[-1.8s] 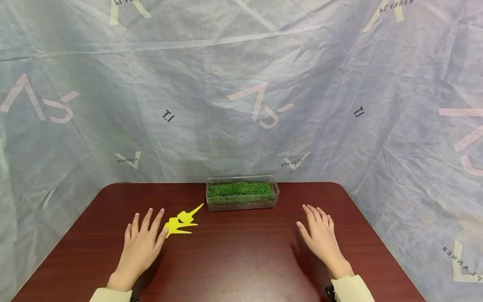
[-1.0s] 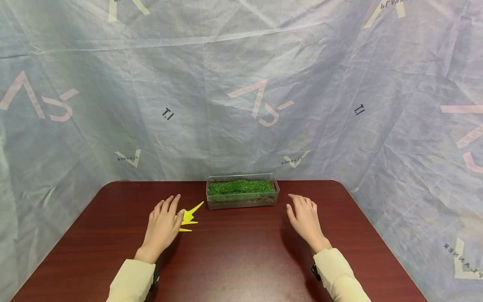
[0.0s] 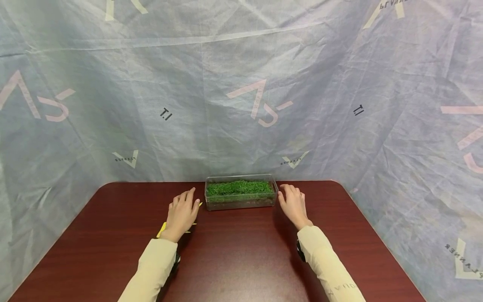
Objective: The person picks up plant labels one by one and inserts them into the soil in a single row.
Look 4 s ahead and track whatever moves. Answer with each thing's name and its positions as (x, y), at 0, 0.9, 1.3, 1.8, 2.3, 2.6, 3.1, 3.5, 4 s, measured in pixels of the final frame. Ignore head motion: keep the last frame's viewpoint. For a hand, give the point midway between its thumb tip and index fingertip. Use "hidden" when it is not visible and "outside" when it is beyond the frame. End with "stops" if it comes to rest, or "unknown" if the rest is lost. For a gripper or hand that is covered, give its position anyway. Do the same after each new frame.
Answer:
clear planter box with green grass: (241, 192) (241, 192) (241, 192) (241, 193) (241, 194) (241, 195) (241, 198) (242, 201) (241, 205)
left hand: (197, 195) (203, 192) (205, 191) (207, 191) (207, 191) (207, 192) (206, 194) (206, 197) (206, 202)

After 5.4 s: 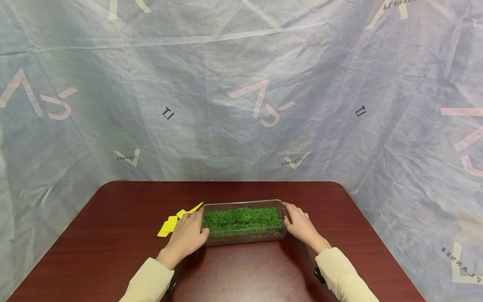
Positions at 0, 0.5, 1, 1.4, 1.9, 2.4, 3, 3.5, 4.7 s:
clear planter box with green grass: (244, 223) (244, 230) (245, 236) stops
left hand: (205, 218) (205, 225) (203, 231) (203, 233) (202, 230) (187, 221) (173, 220) stops
right hand: (284, 210) (285, 217) (286, 222) (287, 223) (286, 222) (285, 218) stops

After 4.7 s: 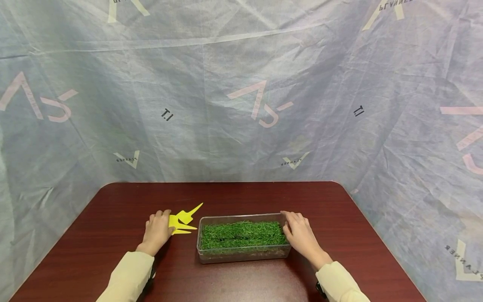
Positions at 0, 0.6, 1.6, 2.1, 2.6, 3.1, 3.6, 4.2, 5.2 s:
yellow T-shaped plant label: (177, 223) (177, 224) (182, 215) (185, 209) (192, 204) (201, 195) (216, 194) (236, 204) (260, 217)
left hand: (172, 221) (171, 222) (175, 216) (179, 209) (188, 202) (198, 195) (214, 194) (236, 202) (260, 216)

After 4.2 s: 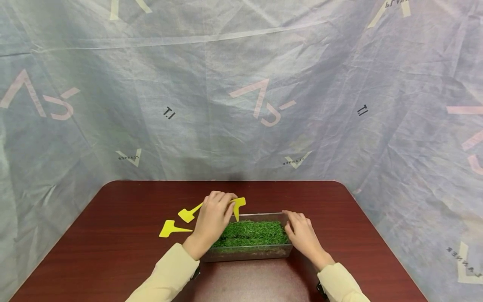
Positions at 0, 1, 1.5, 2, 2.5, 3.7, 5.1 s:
yellow T-shaped plant label: (237, 206) (261, 218) (269, 221) stops
left hand: (237, 202) (262, 216) (269, 218) (271, 218) stops

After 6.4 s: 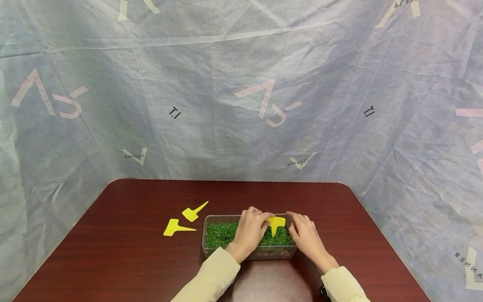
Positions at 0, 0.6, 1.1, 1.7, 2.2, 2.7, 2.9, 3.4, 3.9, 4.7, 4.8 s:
left hand: (274, 220) (274, 220) (274, 219) (274, 218) (273, 221) (273, 220) (273, 220) (263, 215) (236, 211) (188, 218) (184, 219)

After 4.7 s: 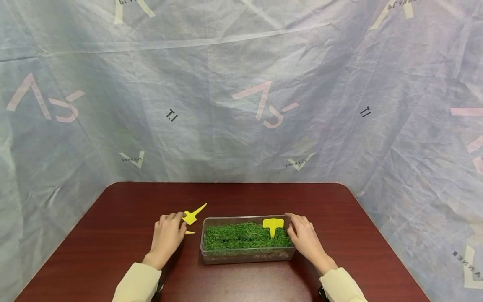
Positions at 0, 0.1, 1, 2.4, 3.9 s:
yellow T-shaped plant label: (187, 232) (187, 232) (187, 232) (178, 229) (179, 231)
left hand: (186, 220) (183, 221) (168, 230) stops

